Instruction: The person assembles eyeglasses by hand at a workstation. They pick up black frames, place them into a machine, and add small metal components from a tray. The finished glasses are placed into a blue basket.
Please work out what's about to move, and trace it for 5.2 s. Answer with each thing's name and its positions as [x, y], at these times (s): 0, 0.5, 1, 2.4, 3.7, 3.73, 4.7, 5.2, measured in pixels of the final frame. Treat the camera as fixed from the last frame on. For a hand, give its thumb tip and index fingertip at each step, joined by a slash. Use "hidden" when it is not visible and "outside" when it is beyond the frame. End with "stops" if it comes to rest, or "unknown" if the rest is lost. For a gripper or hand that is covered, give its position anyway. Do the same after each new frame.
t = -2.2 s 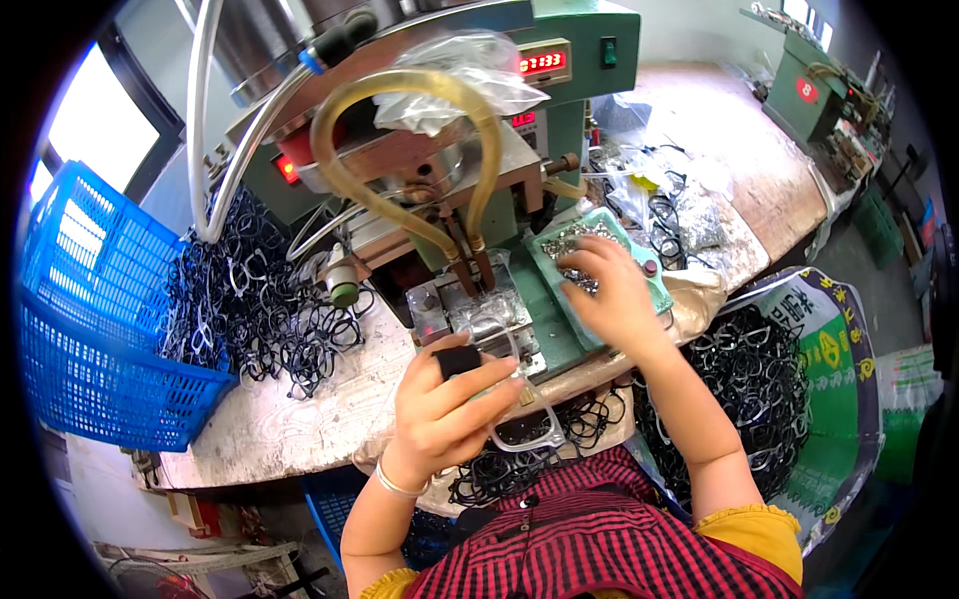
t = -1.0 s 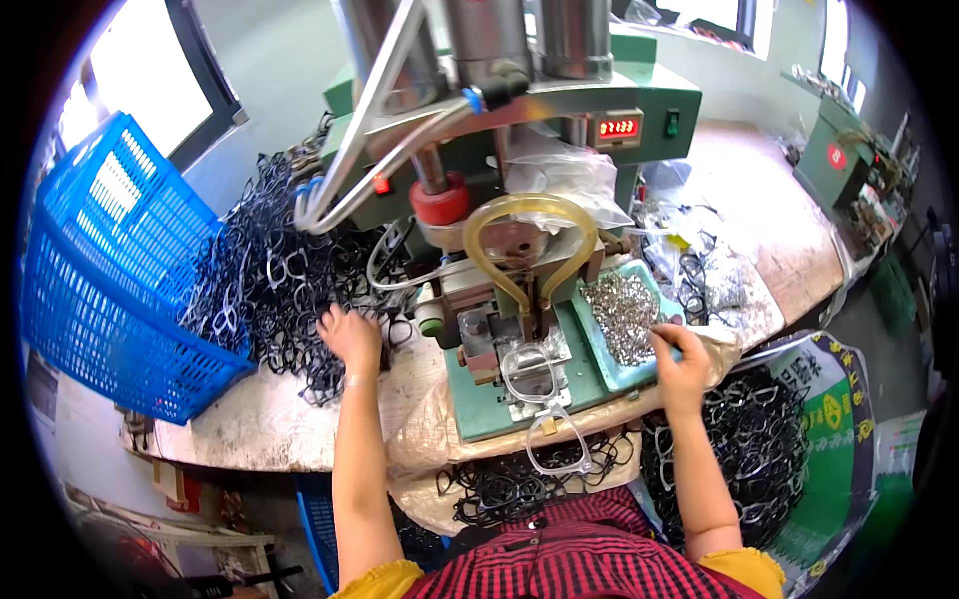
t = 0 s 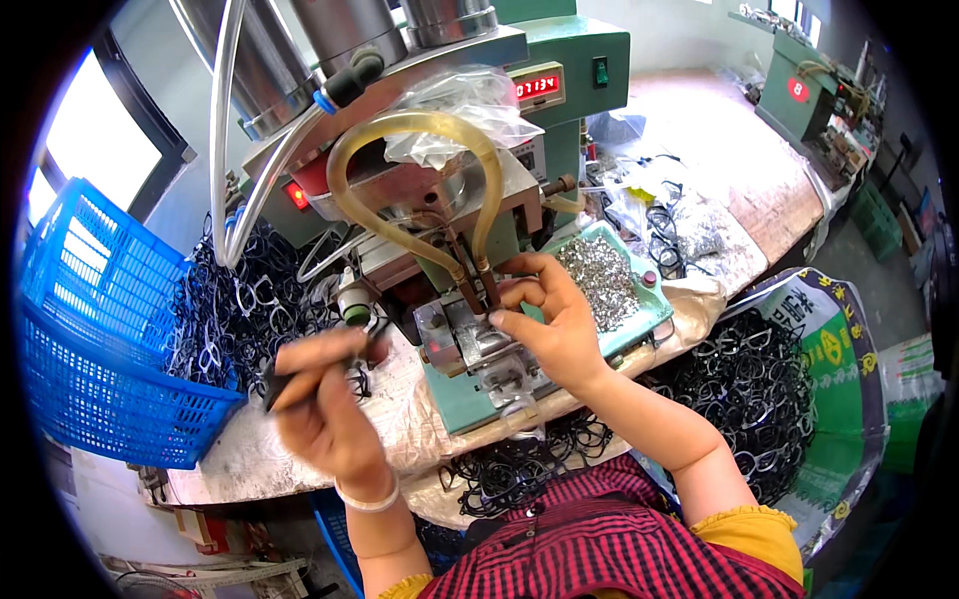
black eyeglass frame: [318, 364] [516, 395] [526, 389] [515, 395] hidden hidden hidden hidden
black eyeglass frame: hidden hidden hidden [357, 378] [513, 393] [513, 393] [513, 393] hidden
left hand: [316, 377]/[328, 361] [521, 406]/[525, 396] [493, 428]/[494, 418] [348, 379]/[354, 372] [446, 454]/[429, 437] [405, 452]/[387, 436] [338, 340]/[339, 340] [324, 367]/[326, 366]
right hand: [499, 315]/[505, 267] [584, 294]/[584, 273] [593, 271]/[589, 263] [512, 311]/[520, 279] [597, 277]/[600, 272] [600, 276]/[603, 272] [553, 305]/[551, 291] [497, 313]/[508, 279]

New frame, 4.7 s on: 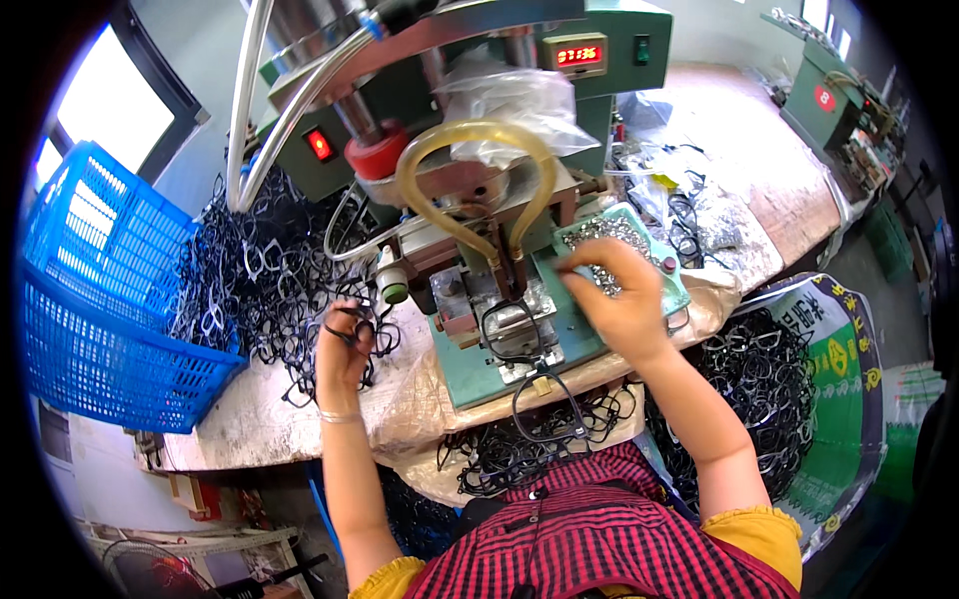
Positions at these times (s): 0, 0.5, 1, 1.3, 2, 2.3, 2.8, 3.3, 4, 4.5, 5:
black eyeglass frame: hidden [397, 345] [393, 323] [367, 322] [537, 378] [535, 371] [538, 370] [538, 370] [538, 370] hidden hidden
black eyeglass frame: hidden hidden hidden hidden hidden hidden hidden hidden [351, 367] [521, 412] [536, 367]
left hand: [347, 305]/[349, 305] [331, 332]/[333, 331] [411, 349]/[399, 341] [354, 334]/[358, 332] [536, 386]/[546, 374] [529, 385]/[546, 367] [325, 384]/[324, 378] [373, 304]/[373, 289] [305, 334]/[338, 327] [517, 357]/[533, 380] [542, 339]/[558, 358]
right hand: [576, 283]/[575, 268] [519, 286]/[533, 251] [520, 287]/[535, 247] [517, 293]/[533, 252] [609, 276]/[614, 258] [581, 251]/[586, 242] [643, 259]/[643, 253] [647, 287]/[649, 276] [527, 285]/[535, 242] [617, 278]/[623, 261] [593, 276]/[595, 266]

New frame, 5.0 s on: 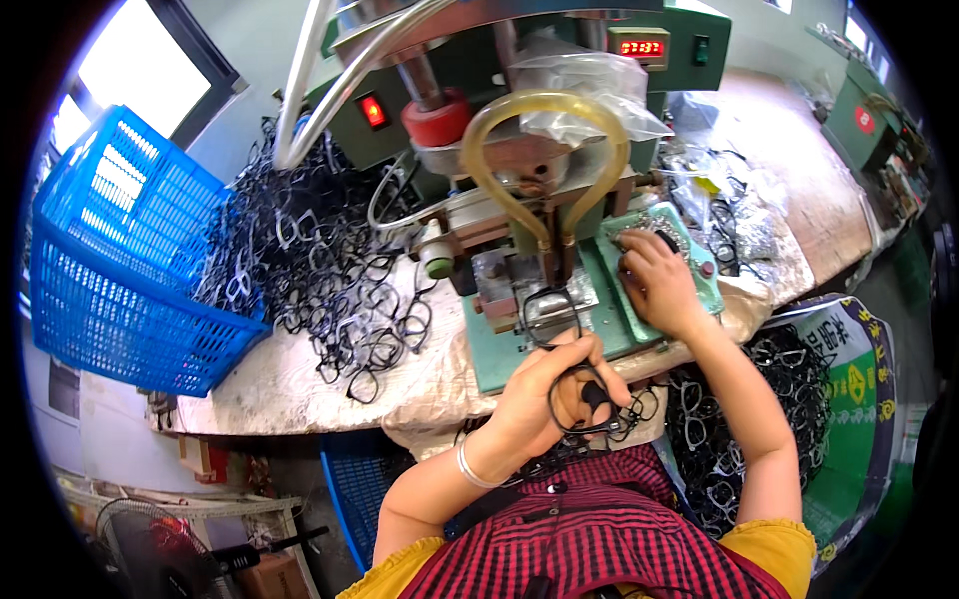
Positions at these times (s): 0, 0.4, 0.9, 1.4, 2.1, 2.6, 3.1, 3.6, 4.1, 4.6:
black eyeglass frame: hidden hidden hidden [387, 324] [562, 374] [572, 360] [566, 364] [566, 364] [566, 364] hidden
black eyeglass frame: hidden hidden [421, 293] [421, 293] [421, 293] [421, 293] [421, 293] [389, 319] [408, 314] [544, 384]
left hand: [576, 332]/[590, 353] [364, 337]/[360, 334] [394, 303]/[386, 305] [390, 303]/[382, 311] [558, 377]/[568, 363] [567, 390]/[574, 367] [393, 283]/[381, 279] [374, 303]/[372, 308] [371, 317]/[373, 295] [548, 373]/[552, 366]
right hand: [627, 273]/[630, 263] [657, 251]/[660, 244] [693, 292]/[695, 283] [572, 276]/[581, 245] [613, 276]/[616, 252] [661, 262]/[661, 254] [643, 268]/[644, 255] [682, 312]/[684, 300] [569, 278]/[585, 237] [605, 286]/[608, 256]

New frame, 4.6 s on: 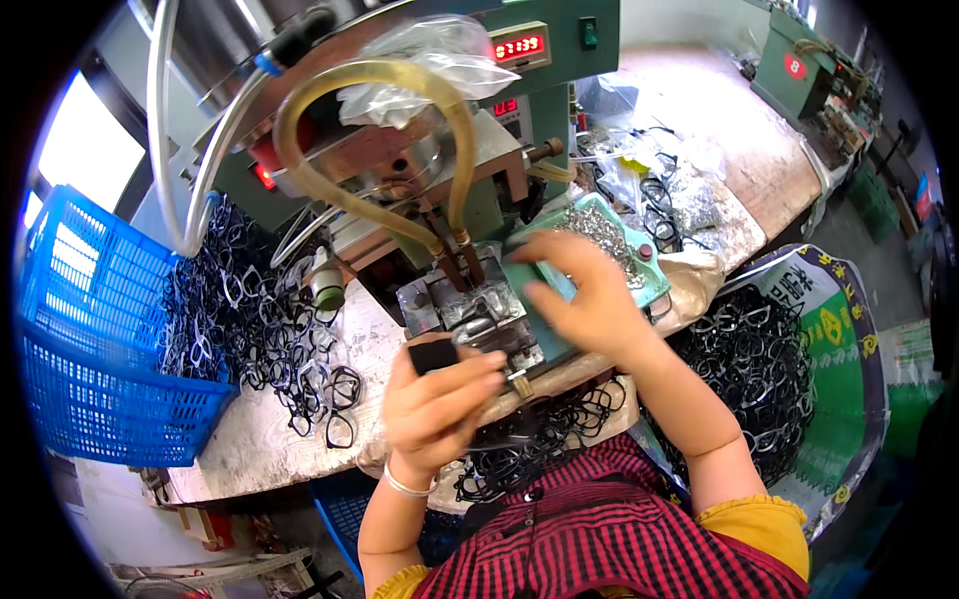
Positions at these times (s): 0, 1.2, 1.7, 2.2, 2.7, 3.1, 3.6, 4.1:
black eyeglass frame: [487, 401] [505, 381] [505, 381] hidden hidden hidden hidden hidden
black eyeglass frame: hidden hidden hidden [321, 381] [519, 377] stops
left hand: [490, 389]/[491, 382] [439, 308]/[399, 295] [363, 383]/[343, 368] [318, 368]/[321, 372] [509, 337]/[536, 355] [510, 358]/[542, 370] [288, 407]/[279, 403] [303, 369]/[306, 362]
right hand: [539, 291]/[537, 260] [604, 257]/[601, 244] [586, 289]/[582, 275] [480, 300]/[490, 246] [585, 266]/[592, 248] [594, 248]/[596, 242] [585, 244]/[580, 234] [610, 287]/[605, 277]

